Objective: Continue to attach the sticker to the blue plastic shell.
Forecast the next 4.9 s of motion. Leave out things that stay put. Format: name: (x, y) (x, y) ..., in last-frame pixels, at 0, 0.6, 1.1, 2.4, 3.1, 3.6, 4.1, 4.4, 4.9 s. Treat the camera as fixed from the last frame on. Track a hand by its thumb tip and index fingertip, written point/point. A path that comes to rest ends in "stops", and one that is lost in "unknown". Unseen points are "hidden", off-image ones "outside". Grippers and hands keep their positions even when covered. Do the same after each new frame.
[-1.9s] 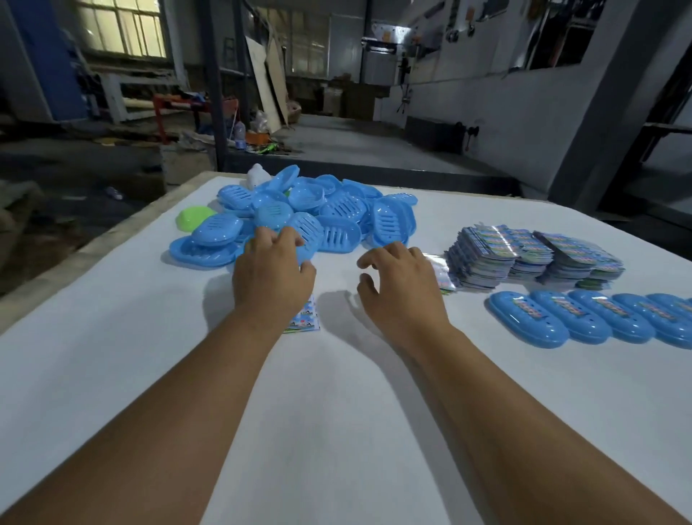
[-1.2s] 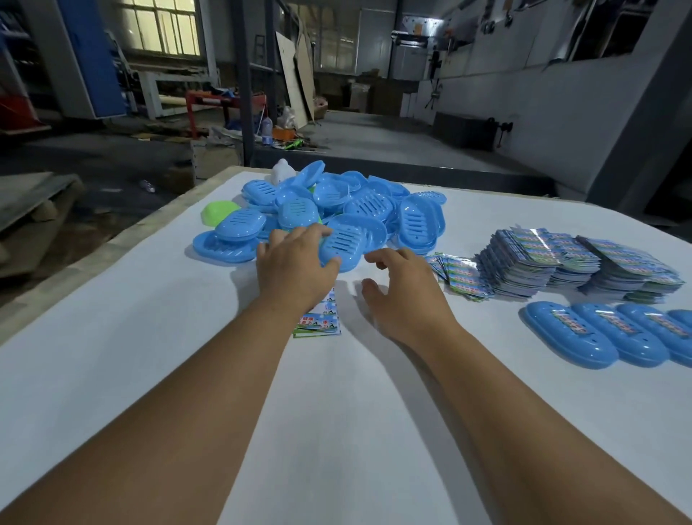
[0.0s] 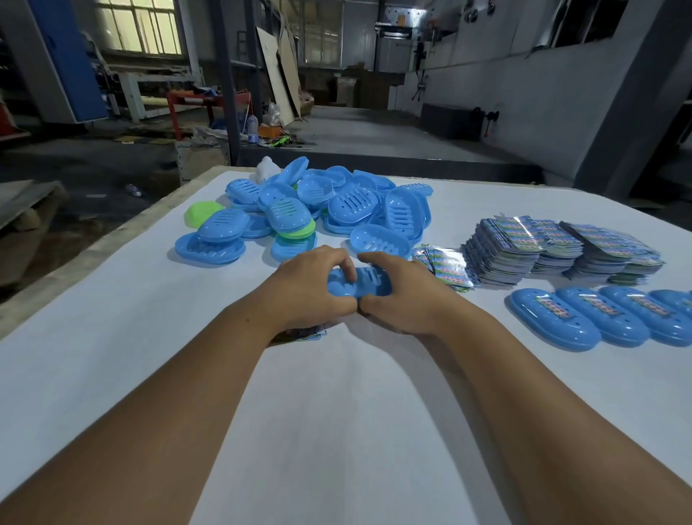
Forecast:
blue slotted plastic shell: (359, 281) (371, 300) stops
sticker backing sheet: (295, 316) (295, 316) (289, 307) (357, 246) (354, 246) (350, 245) (352, 248) (357, 243) (304, 274)
small colorful sticker: hidden hidden (286, 328) (362, 272) (360, 272) (356, 273) (357, 277) (363, 272) (371, 276)
left hand: (357, 303)/(354, 279) (353, 289)/(340, 271) (302, 306)/(303, 270) (344, 270)/(339, 244) (344, 273)/(338, 244) (351, 269)/(343, 236) (351, 271)/(348, 244) (341, 268)/(335, 242) (287, 282)/(271, 268)
right hand: (358, 301)/(360, 253) (375, 323)/(369, 279) (367, 315)/(366, 274) (372, 251)/(372, 246) (370, 249)/(377, 241) (358, 272)/(360, 288) (361, 276)/(363, 292) (364, 269)/(368, 288) (380, 272)/(379, 291)

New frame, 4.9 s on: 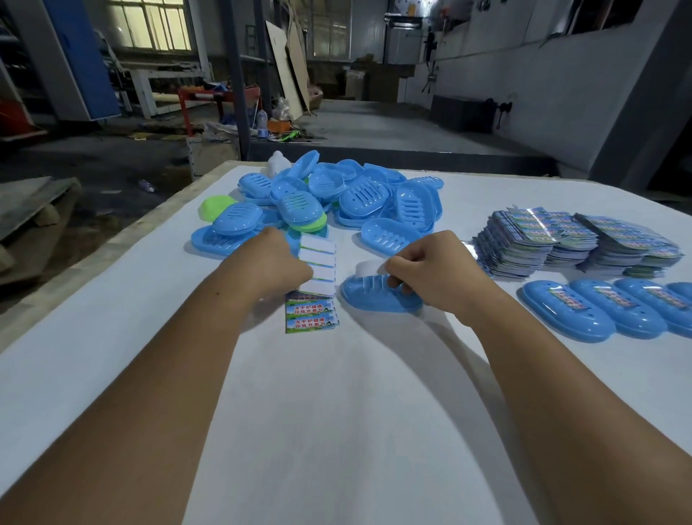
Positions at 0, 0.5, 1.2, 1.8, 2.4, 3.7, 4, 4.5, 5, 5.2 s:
sticker backing sheet: (317, 265) (301, 286) (295, 284) (289, 282) stops
small colorful sticker: (383, 267) (375, 259) (377, 252) (385, 250) (371, 250) (375, 247) (380, 252) (385, 275) (385, 281) (387, 280)
left hand: (300, 274)/(284, 260) (288, 284)/(276, 277) (373, 247)/(375, 261) (349, 233)/(344, 245) (371, 243)/(367, 258) (363, 244)/(362, 254) (370, 247)/(367, 257) (379, 267)/(364, 284) (371, 276)/(359, 291) (379, 277)/(360, 292)
right hand: (392, 264)/(391, 282) (389, 257)/(392, 276) (381, 249)/(389, 268) (392, 247)/(396, 265) (377, 247)/(378, 262) (401, 250)/(404, 265) (393, 252)/(407, 272) (390, 271)/(418, 287) (390, 279)/(415, 290) (389, 278)/(413, 292)

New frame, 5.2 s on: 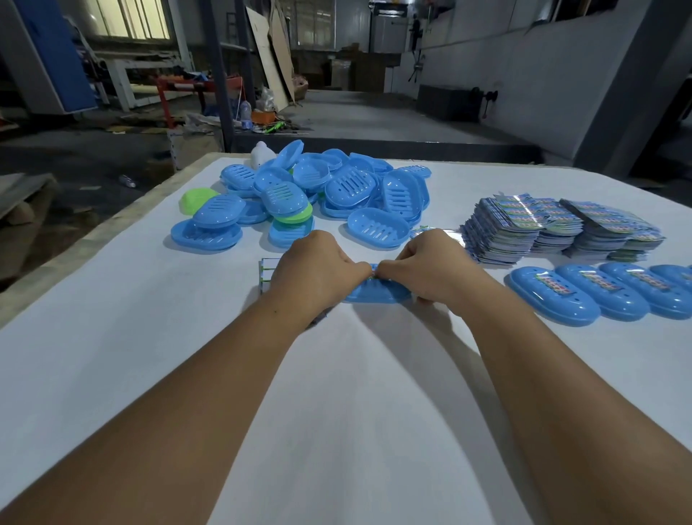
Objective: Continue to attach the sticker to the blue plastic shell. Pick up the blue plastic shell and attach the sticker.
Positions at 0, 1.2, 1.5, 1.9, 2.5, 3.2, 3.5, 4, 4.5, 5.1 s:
blue slotted plastic shell: (375, 287) (453, 289) (510, 289) (544, 288) (552, 297) stops
blue slotted plastic shell: (290, 232) (290, 232) (290, 232) (290, 232) (290, 232) (310, 209) (361, 238) (365, 276) stops
sticker backing sheet: (268, 273) (268, 273) (268, 273) (268, 273) (268, 273) (268, 273) (274, 273) (282, 273) (259, 273) (221, 281)
small colorful sticker: (374, 271) (459, 281) (481, 282) (510, 284) (554, 287) stops
left hand: (366, 267)/(347, 283) (349, 241)/(334, 249) (358, 250)/(344, 250) (354, 249)/(340, 256) (315, 252)/(291, 227) (273, 185)/(278, 209) (317, 205)/(332, 235) (303, 267)/(269, 250) (256, 255)/(269, 237) (303, 290)/(269, 279)
right hand: (376, 268)/(401, 281) (430, 293)/(450, 270) (489, 287)/(520, 267) (520, 289)/(542, 257) (377, 249)/(371, 233) (377, 241)/(378, 228) (347, 265)/(364, 209) (359, 292)/(366, 251) stops

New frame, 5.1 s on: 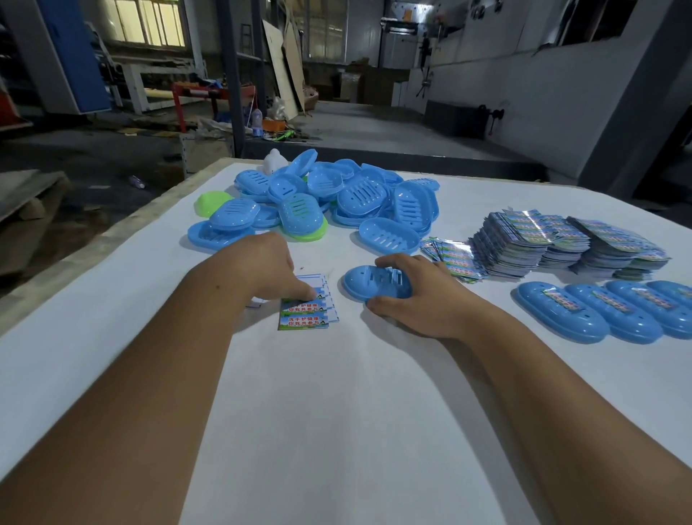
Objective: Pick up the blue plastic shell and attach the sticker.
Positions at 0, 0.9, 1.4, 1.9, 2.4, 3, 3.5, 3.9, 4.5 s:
sticker backing sheet: (304, 303) (304, 302) (310, 282) (355, 262) (383, 254) (385, 262) (382, 264) (366, 262) (317, 288)
small colorful sticker: hidden hidden (308, 276) (353, 253) (380, 243) (380, 251) (379, 255) (383, 251) (388, 258)
left hand: (316, 294)/(283, 282) (317, 293)/(301, 263) (314, 267)/(296, 251) (354, 234)/(352, 236) (357, 241)/(358, 214) (373, 246)/(366, 218) (376, 252)/(371, 230) (348, 240)/(343, 230) (300, 266)/(294, 255)
right hand: (368, 300)/(377, 260) (369, 300)/(377, 260) (364, 300)/(375, 257) (369, 253)/(375, 235) (388, 237)/(396, 223) (381, 252)/(377, 266) (386, 257)/(385, 276) (403, 254)/(392, 266) (407, 260)/(400, 278)

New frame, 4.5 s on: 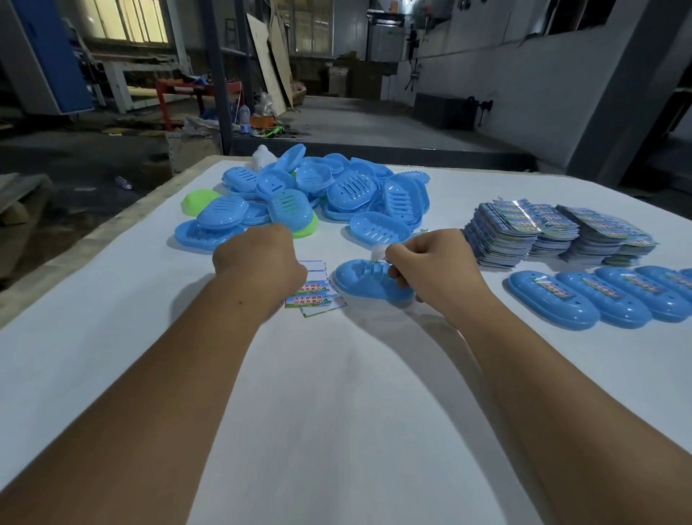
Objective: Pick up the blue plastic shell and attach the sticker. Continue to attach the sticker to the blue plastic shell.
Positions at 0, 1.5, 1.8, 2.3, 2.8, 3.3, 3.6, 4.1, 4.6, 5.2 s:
blue slotted plastic shell: (373, 280) (373, 280) (373, 280) (379, 284) (378, 286) (379, 279) (425, 281) (516, 289) (540, 300) (540, 300)
sticker backing sheet: (308, 285) (318, 296) stops
small colorful sticker: (379, 252) (376, 246) (376, 257) (374, 268) (378, 269) (382, 269) (426, 275) (483, 282) (541, 289) (541, 289)
left hand: (290, 263)/(284, 252) (359, 238)/(343, 260) (369, 245)/(358, 266) (362, 260)/(352, 278) (367, 261)/(349, 276) (356, 247)/(345, 245) (352, 247)/(343, 241) (360, 254)/(346, 246) (358, 260)/(350, 258) (320, 254)/(316, 261)
right hand: (398, 253)/(392, 272) (389, 238)/(393, 259) (385, 252)/(409, 278) (384, 264)/(408, 280) (382, 262)/(403, 280) (361, 272)/(366, 250) (409, 276)/(431, 255) (503, 280)/(528, 265) (453, 275)/(451, 262) (373, 255)/(375, 236)

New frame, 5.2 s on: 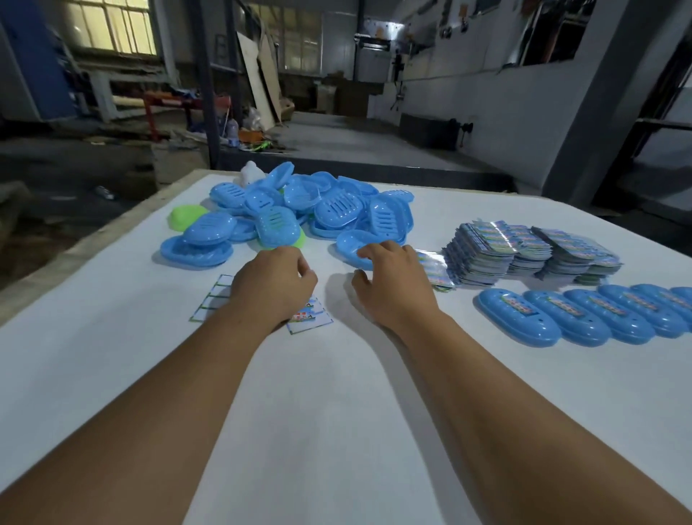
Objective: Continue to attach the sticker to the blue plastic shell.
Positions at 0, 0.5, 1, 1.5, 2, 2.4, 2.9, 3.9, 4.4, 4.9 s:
blue slotted plastic shell: (361, 248) (361, 259) (361, 283) (357, 293) stops
sticker backing sheet: (304, 308) (304, 308) (304, 308) (304, 308) (295, 300) (294, 297) (326, 261) (350, 245) (351, 253) (350, 259)
left hand: (308, 271)/(303, 277) (306, 269)/(313, 249) (354, 304)/(354, 256) (330, 276)/(330, 263) (310, 296)/(287, 262) (305, 293)/(292, 247) (324, 242)/(313, 220) (330, 249)/(325, 222) (340, 259)/(335, 230) (344, 261)/(339, 240)
right hand: (359, 271)/(361, 253) (376, 270)/(377, 282) (390, 250)/(382, 275) (363, 275)/(367, 275) (363, 275)/(365, 276) (362, 274)/(365, 277) (339, 266)/(342, 251) (360, 251)/(366, 235) (349, 264)/(349, 275) (355, 265)/(352, 285)

